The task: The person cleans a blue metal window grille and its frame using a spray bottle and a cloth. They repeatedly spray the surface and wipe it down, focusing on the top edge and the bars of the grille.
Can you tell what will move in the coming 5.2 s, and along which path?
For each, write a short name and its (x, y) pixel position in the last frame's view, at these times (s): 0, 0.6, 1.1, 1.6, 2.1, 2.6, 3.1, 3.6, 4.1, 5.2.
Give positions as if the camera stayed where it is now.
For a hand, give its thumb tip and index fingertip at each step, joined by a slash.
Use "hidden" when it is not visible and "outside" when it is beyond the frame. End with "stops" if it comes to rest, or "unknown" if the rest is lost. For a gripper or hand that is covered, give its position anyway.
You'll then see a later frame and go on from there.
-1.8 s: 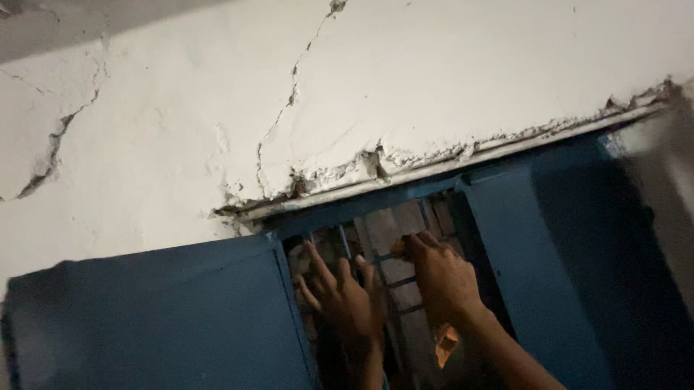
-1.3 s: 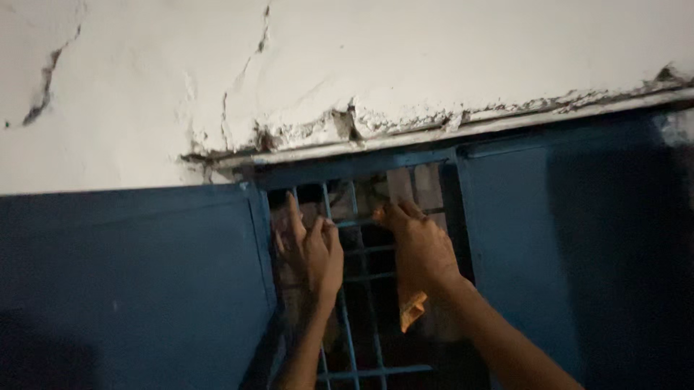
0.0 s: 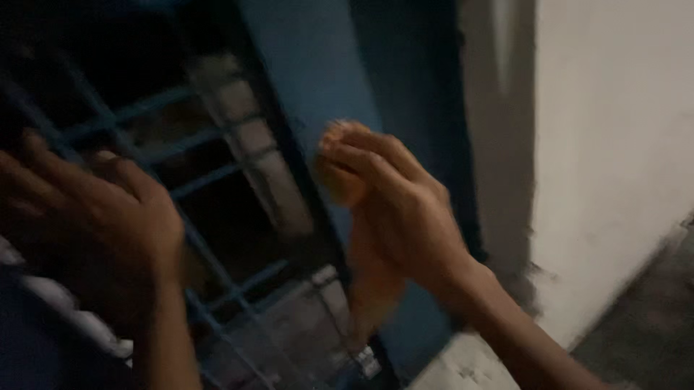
orange cloth: (367, 244) outside outside stops
green spray bottle: hidden outside outside outside outside outside (317, 227) (116, 183) (180, 154) (384, 185)
left hand: (99, 163)/(36, 141) (580, 370)/(576, 339) outside/(561, 372) outside/(570, 376) outside/(575, 377) (483, 330)/(473, 293) outside outside outside (117, 69)/(84, 23)
right hand: (347, 188)/(330, 155) outside/(610, 378) outside outside outside (589, 360)/(581, 312) (324, 229)/(298, 159) outside (47, 31)/(66, 30) (306, 113)/(312, 86)

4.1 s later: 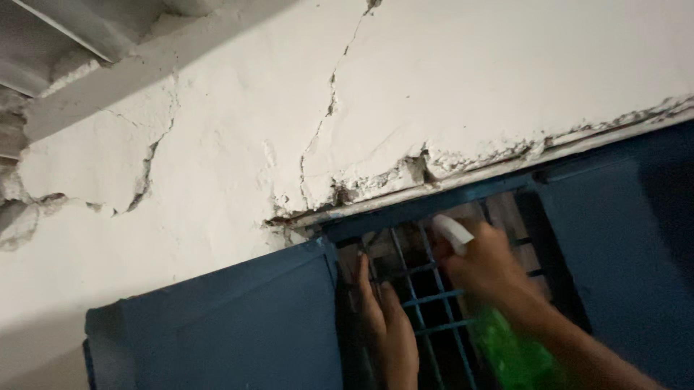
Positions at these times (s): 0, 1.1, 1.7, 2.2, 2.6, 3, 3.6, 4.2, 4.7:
green spray bottle: (501, 330) outside outside hidden hidden hidden hidden hidden hidden
left hand: (382, 278)/(362, 255) (494, 285)/(470, 254) outside unknown
right hand: (445, 252)/(447, 249) (597, 317)/(594, 289) outside unknown

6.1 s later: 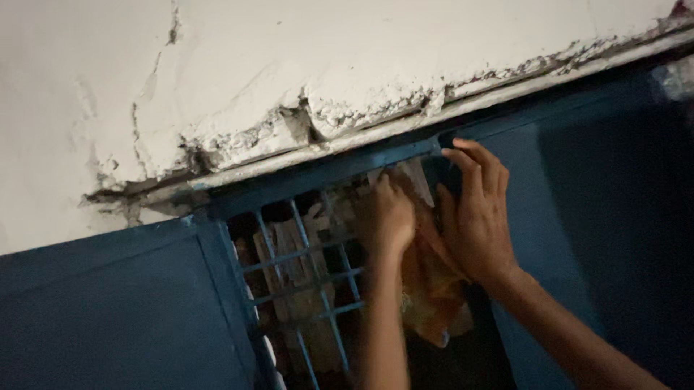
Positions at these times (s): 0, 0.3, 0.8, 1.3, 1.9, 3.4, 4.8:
orange cloth: (429, 271) (421, 268) (432, 241) (427, 233) (429, 280) (435, 285) (403, 258)
left hand: (397, 175)/(389, 171) (390, 191)/(382, 177) (431, 230)/(409, 203) (433, 231)/(410, 211) (390, 211)/(382, 195) (391, 238)/(385, 213) (403, 266)/(387, 210)
right hand: (444, 192)/(450, 153) (443, 192)/(448, 155) (441, 188)/(448, 151) (440, 189)/(449, 151) (443, 192)/(449, 153) (444, 197)/(455, 160) (448, 194)/(453, 169)

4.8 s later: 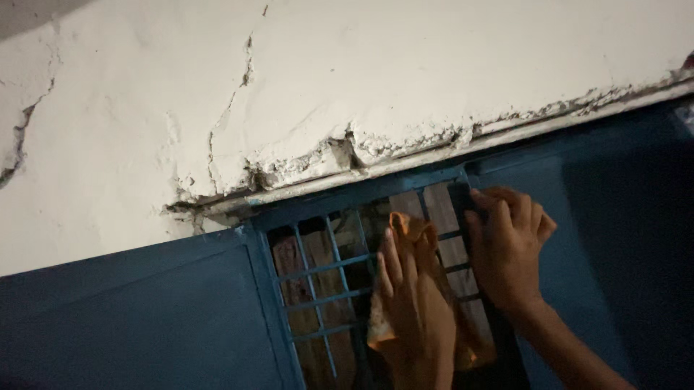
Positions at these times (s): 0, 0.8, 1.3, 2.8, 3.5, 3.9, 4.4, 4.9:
orange cloth: (425, 276) (468, 282) (490, 321) (442, 319) (443, 350) (451, 352) (406, 349) (436, 354)
left hand: (427, 283)/(414, 231) (442, 204)/(435, 182) (461, 258)/(461, 217) (427, 300)/(431, 277) (322, 256)/(279, 256) (319, 259)/(272, 253) (313, 257)/(270, 253) (315, 256)/(283, 259)
right hand: (471, 219)/(477, 196) (516, 253)/(481, 224) (513, 254)/(481, 228) (461, 307)/(438, 294) (382, 284)/(369, 260) (387, 281)/(373, 250) (401, 276)/(392, 252) (379, 276)/(371, 255)

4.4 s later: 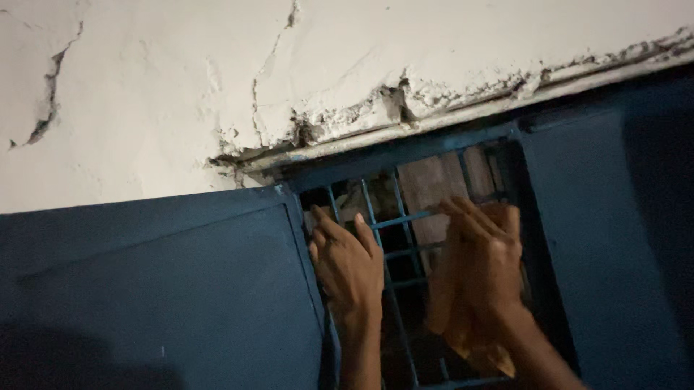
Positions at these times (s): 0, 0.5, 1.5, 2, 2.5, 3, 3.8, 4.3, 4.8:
orange cloth: (455, 309) (485, 315) (449, 299) (466, 305) (450, 304) (470, 277) (440, 287) (445, 285) (451, 290)
left hand: (357, 214)/(312, 209) (358, 213)/(324, 217) (352, 213)/(315, 207) (357, 215)/(322, 213) (352, 217)/(327, 222) (349, 215)/(322, 209) (349, 218)/(328, 219) stops
right hand: (450, 236)/(443, 210) (425, 236)/(417, 214) (442, 229)/(435, 208) (462, 232)/(458, 200) (443, 243)/(440, 205) (440, 196)/(447, 198) (398, 207)/(407, 208) (401, 197)/(408, 188) (398, 193)/(403, 188)

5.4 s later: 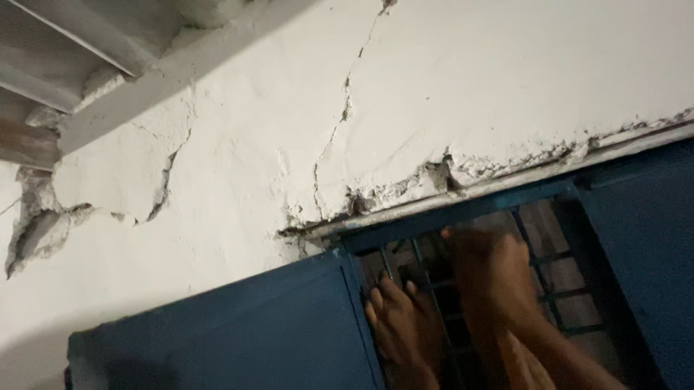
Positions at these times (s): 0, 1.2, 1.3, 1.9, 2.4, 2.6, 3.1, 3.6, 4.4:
orange cloth: (504, 347) (491, 320) (502, 300) (534, 299) (558, 303) (560, 316) (535, 288) (564, 323) (557, 312)
left hand: (407, 281)/(388, 278) (401, 280)/(381, 273) (400, 279)/(382, 270) (408, 281)/(389, 278) (406, 279)/(386, 277) (405, 279)/(386, 278) (405, 277)/(386, 277) (477, 262)/(441, 243) (503, 232)/(531, 238)
right hand: (457, 244)/(460, 245) (493, 228)/(494, 226) (513, 209)/(516, 211) (511, 240)/(506, 206) (502, 255)/(493, 218) (495, 253)/(498, 214) (522, 235)/(537, 203) (540, 260)/(538, 183) (578, 253)/(568, 203)

